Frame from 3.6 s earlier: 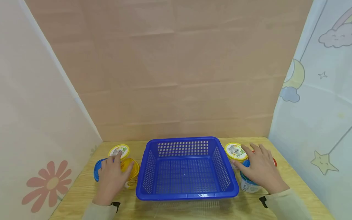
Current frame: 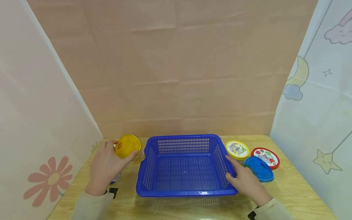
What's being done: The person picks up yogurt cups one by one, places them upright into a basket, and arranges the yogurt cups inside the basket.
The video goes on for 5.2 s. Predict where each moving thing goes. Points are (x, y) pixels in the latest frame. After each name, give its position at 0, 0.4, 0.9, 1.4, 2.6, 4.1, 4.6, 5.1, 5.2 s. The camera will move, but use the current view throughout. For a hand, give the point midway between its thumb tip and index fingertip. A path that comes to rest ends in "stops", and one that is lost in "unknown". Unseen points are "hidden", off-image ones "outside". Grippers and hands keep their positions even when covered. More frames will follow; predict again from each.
yogurt cup with yellow triangular lid: (130, 149) (140, 144) (151, 145) (157, 147) (164, 152) (164, 152) stops
left hand: (128, 149) (138, 145) (149, 143) (155, 145) (165, 150) (162, 148) (161, 147) (156, 142) (153, 143)

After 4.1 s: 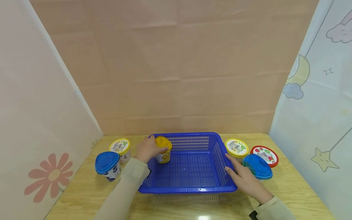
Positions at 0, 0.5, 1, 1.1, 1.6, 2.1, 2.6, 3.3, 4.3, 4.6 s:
yogurt cup with blue triangular lid: (109, 166) (109, 166) (109, 166) (109, 166) (109, 166) (111, 166) (111, 166) (111, 166) (112, 161) (114, 157)
left hand: (162, 146) (161, 145) (156, 140) (153, 141) (125, 154) (106, 159) (105, 161) (105, 160) (107, 155) (109, 152)

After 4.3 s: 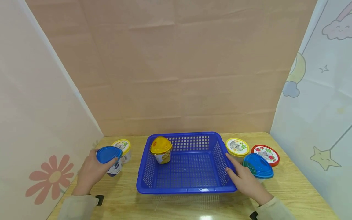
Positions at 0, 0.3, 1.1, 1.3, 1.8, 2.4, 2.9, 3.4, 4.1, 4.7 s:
yogurt cup with blue triangular lid: (111, 160) (113, 156) (126, 148) (133, 147) (148, 149) (155, 155) (158, 160) (159, 163) (160, 166) (160, 167)
left hand: (107, 156) (109, 152) (124, 144) (131, 142) (146, 143) (154, 150) (157, 155) (157, 159) (158, 163) (158, 165)

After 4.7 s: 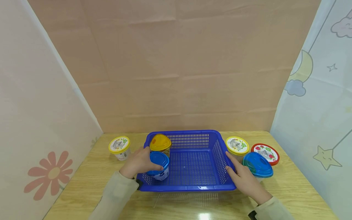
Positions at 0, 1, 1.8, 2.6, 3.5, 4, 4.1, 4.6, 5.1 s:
left hand: (158, 163) (159, 163) (158, 163) (135, 144) (119, 146) stops

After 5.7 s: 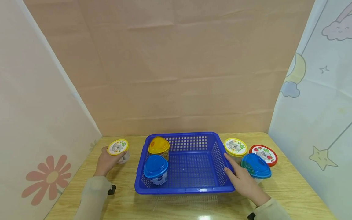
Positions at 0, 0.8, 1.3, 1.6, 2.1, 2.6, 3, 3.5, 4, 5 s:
yogurt cup with round yellow-rimmed white lid: (119, 150) (121, 148) (123, 147) (125, 144) (128, 139) (132, 135) (137, 132) (147, 130) (158, 131) (178, 140)
left hand: (117, 152) (118, 150) (120, 147) (122, 145) (126, 140) (130, 136) (136, 133) (147, 131) (159, 132) (179, 142)

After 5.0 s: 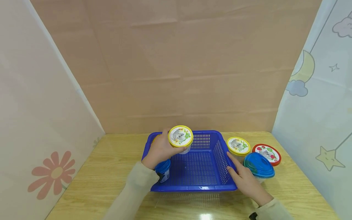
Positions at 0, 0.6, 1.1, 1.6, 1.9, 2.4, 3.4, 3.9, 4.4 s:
yogurt cup with round yellow-rimmed white lid: (181, 139) (186, 148) (186, 153) (186, 155) (185, 156) (184, 155) (182, 151) stops
left hand: (182, 140) (187, 150) (186, 154) (186, 156) (184, 158) (183, 158) (181, 154) (179, 154) (169, 148)

